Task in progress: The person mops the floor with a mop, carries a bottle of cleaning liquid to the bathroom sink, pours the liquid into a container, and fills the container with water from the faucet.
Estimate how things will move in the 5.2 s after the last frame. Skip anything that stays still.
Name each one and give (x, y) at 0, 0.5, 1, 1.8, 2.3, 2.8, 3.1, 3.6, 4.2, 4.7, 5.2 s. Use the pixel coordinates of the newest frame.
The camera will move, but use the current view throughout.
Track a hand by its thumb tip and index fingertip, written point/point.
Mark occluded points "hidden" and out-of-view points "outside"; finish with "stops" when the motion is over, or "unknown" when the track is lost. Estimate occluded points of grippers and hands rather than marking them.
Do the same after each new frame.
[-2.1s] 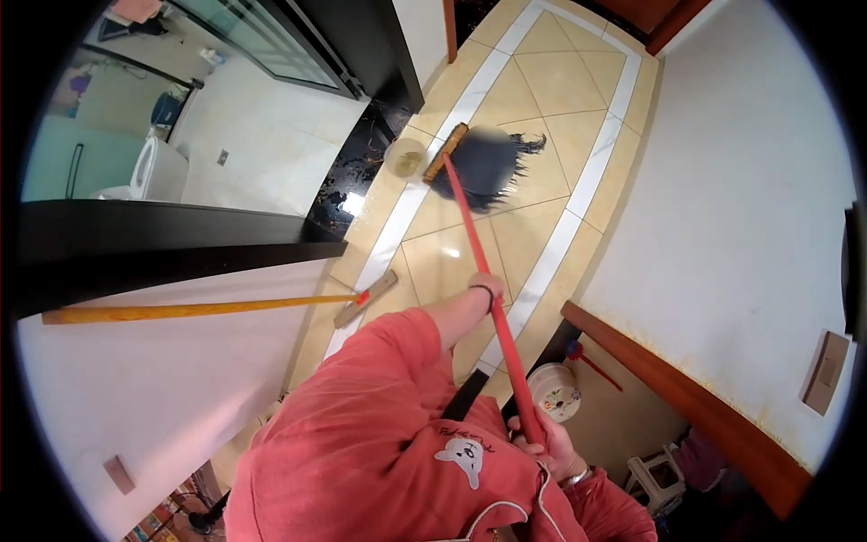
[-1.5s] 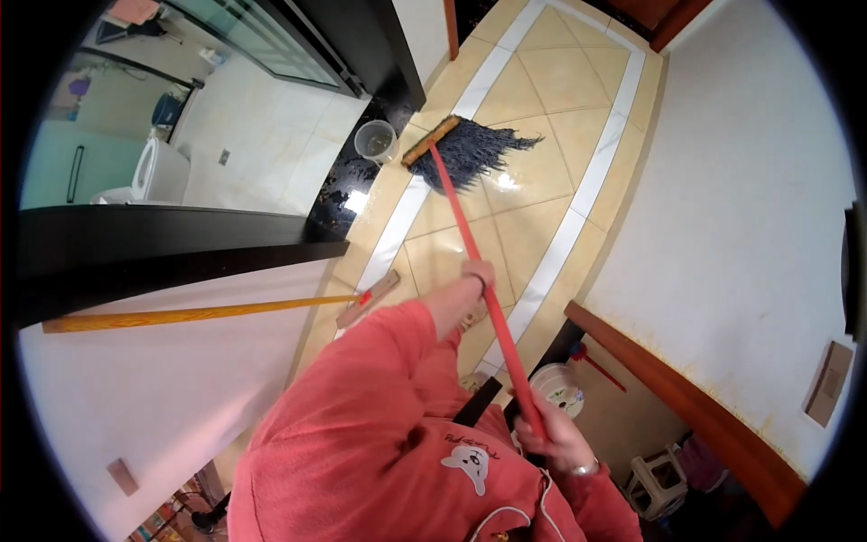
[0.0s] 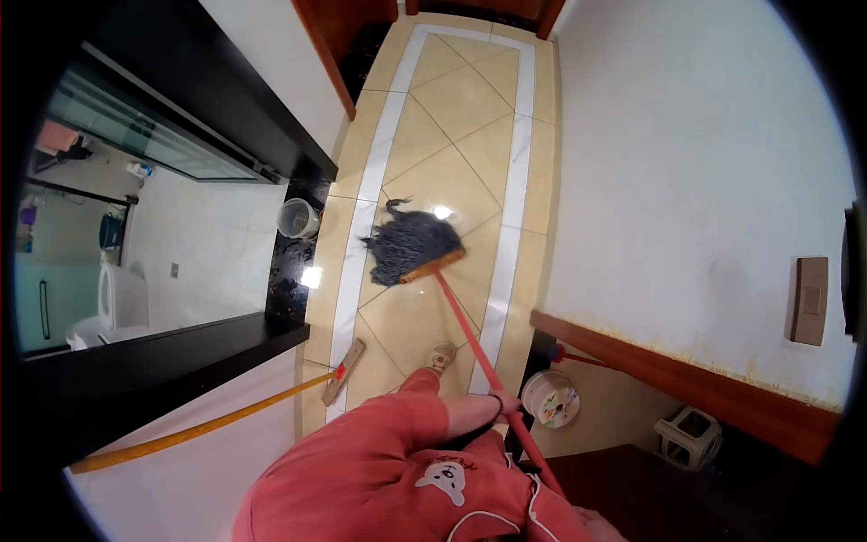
string mop with red handle: (439, 275) (452, 215) (458, 115) outside outside (526, 103) (534, 86) outside (483, 89) (440, 93) (420, 25)
left hand: (519, 397)/(517, 401) (521, 336)/(515, 338) (525, 243)/(524, 248) (485, 37)/(485, 46) (471, 126)/(467, 136) (477, 154)/(470, 165) (463, 144)/(457, 152) (446, 138)/(441, 146) (539, 199)/(533, 217) (513, 200)/(513, 205) (448, 100)/(439, 101)
right hand: (569, 513)/(561, 507) (567, 436)/(565, 421) (535, 270)/(528, 257) (483, 41)/(478, 45) (532, 82)/(533, 78) (618, 237)/(620, 230) (599, 227)/(602, 223) (530, 56)/(533, 55) (595, 242)/(594, 228) (587, 214)/(583, 204) (481, 87)/(480, 79)

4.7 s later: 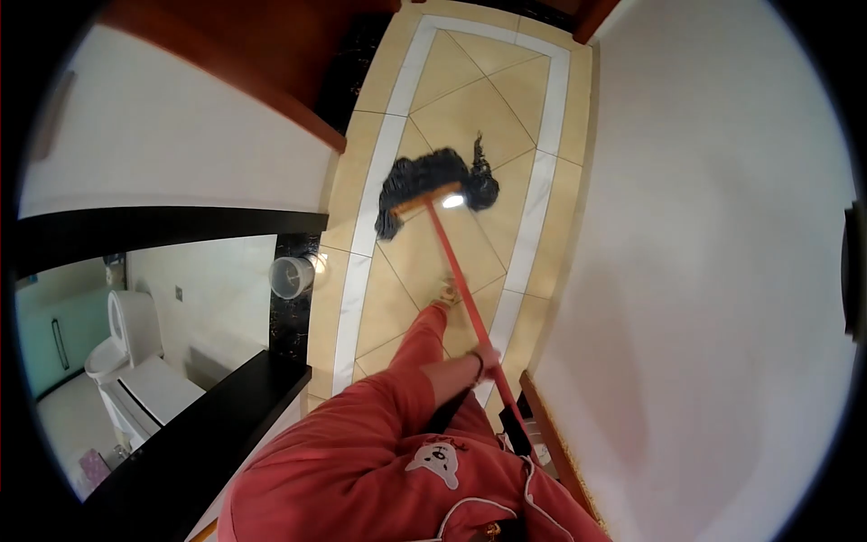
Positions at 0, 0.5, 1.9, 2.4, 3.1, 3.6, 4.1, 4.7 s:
string mop with red handle: (431, 207) (402, 104) (547, 342) (468, 387) (384, 383) (475, 475) (474, 496) (365, 490)
left hand: (500, 352)/(499, 355) (444, 198)/(434, 194) (538, 417)/(533, 418) (511, 495)/(506, 496) (443, 415)/(441, 416) (525, 509)/(516, 512) (543, 525)/(543, 525) (430, 483)/(432, 482)
right hand: (537, 470)/(544, 448) (470, 305)/(475, 271) (517, 519)/(531, 502) outside (468, 522)/(468, 505) outside outside outside

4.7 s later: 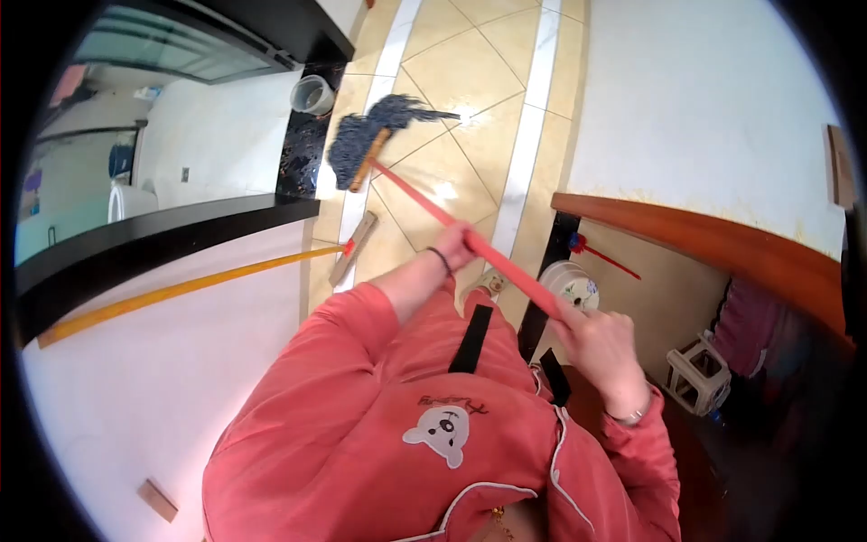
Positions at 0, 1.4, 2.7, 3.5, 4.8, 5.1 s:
string mop with red handle: (377, 165) (613, 325) (436, 179) (421, 174) (291, 252) (268, 327)
white round floral plastic stool: (569, 289) (569, 289) (569, 289) (548, 279) (505, 268) (490, 279)
red toilet brush: (603, 256) (603, 256) (603, 256) (572, 260) (525, 278) (516, 287)
left hand: (472, 227)/(474, 230) (554, 247)/(548, 250) (143, 236)/(143, 256) (133, 261)/(135, 280) (219, 265)/(226, 269) (216, 281)/(226, 289)
right hand: (562, 327)/(565, 304) (678, 361)/(665, 353) (586, 274)/(586, 276) (572, 269)/(576, 268) (505, 291)/(511, 292) (491, 299)/(499, 310)

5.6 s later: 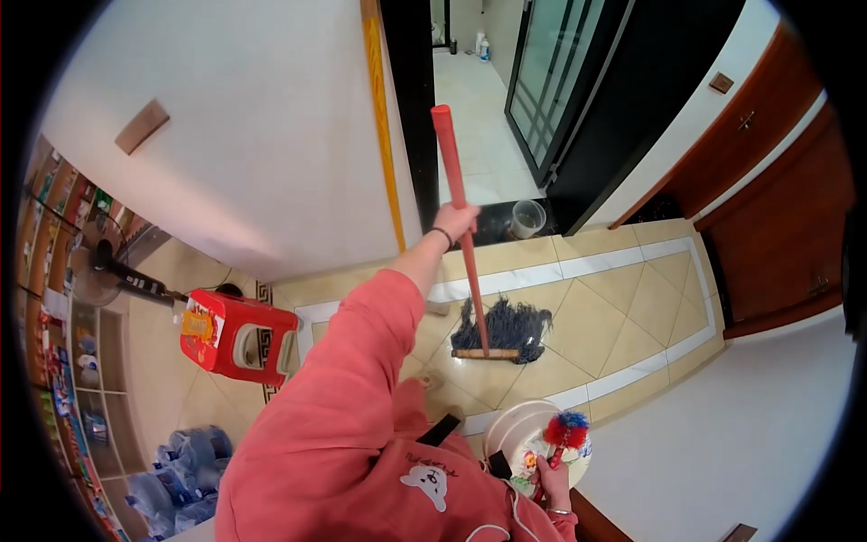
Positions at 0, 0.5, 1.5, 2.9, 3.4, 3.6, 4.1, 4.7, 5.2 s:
string mop with red handle: (485, 344) (484, 346) (372, 361) (327, 337) stops
white round floral plastic stool: (536, 447) (525, 436) (533, 425) (530, 429) (526, 412) (504, 397) (471, 356) (442, 356) (475, 342)
red toilet brush: (557, 457) (552, 445) (555, 429) (549, 439) (544, 423) (545, 410) (599, 331) (507, 262) (467, 217)
left hand: (476, 211)/(472, 220) (507, 238)/(497, 247) unknown
right hand: (540, 458)/(538, 465) (532, 448)/(532, 458) (537, 438)/(541, 447) (531, 442)/(534, 451) (529, 437)/(531, 449) (532, 428)/(535, 437) (603, 339)/(602, 339) (535, 297)/(536, 305) (478, 236)/(481, 239)

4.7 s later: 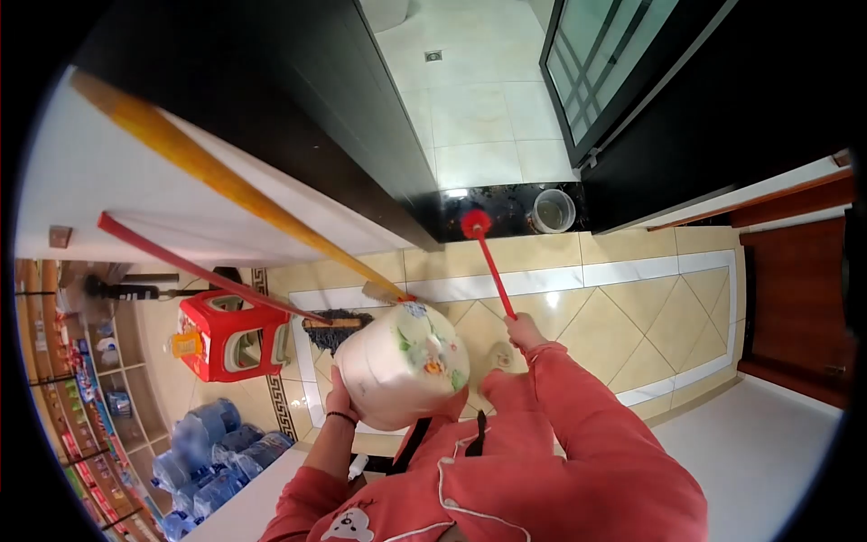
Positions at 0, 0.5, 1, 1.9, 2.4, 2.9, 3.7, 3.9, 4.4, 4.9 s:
clear plastic container: (553, 211) (553, 211) (549, 213) (539, 171) (521, 165) (541, 52) (520, 78) (521, 88) (527, 105) (541, 160)
white round floral plastic stool: (402, 366) (444, 341) (469, 331) (461, 311) (473, 320) (460, 329) (461, 334) (464, 329) (464, 335) (420, 386)
red toilet brush: (492, 267) (468, 203) (444, 191) stops
left hand: (333, 365)/(357, 373) (385, 339)/(400, 351) (420, 326)/(432, 335) (398, 313)/(412, 331) (402, 340)/(424, 355) (403, 371)/(429, 375) (405, 371)/(427, 375) (408, 360)/(429, 370) (407, 368)/(432, 382) (381, 439)/(397, 425)
right hand: (505, 318)/(508, 325) (470, 230)/(476, 232) (542, 232)/(543, 225) (557, 189)/(554, 190) (534, 137)/(546, 146) (552, 62)/(545, 64) (554, 56)/(553, 77) (553, 59)/(556, 82) (556, 72)/(557, 94) (551, 145)/(561, 153)

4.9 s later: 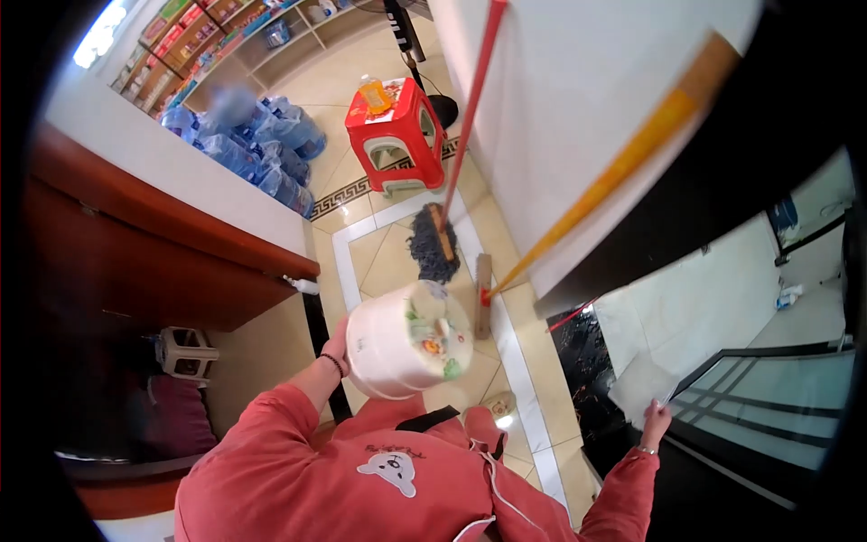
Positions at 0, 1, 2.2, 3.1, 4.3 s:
clear plastic container: (642, 390) (496, 361) (387, 231) (395, 226) (392, 214)
white round floral plastic stool: (408, 340) (274, 130) (352, 81) (365, 82) (343, 46)
left hand: (348, 317)/(365, 328) (244, 170)/(260, 160) (328, 104)/(343, 103) (352, 117)/(357, 123) (373, 94)/(374, 90)
right hand: (657, 398)/(652, 409) (494, 381)/(500, 387) (381, 233)/(387, 243) (395, 225)/(400, 235) (379, 224)/(385, 231)

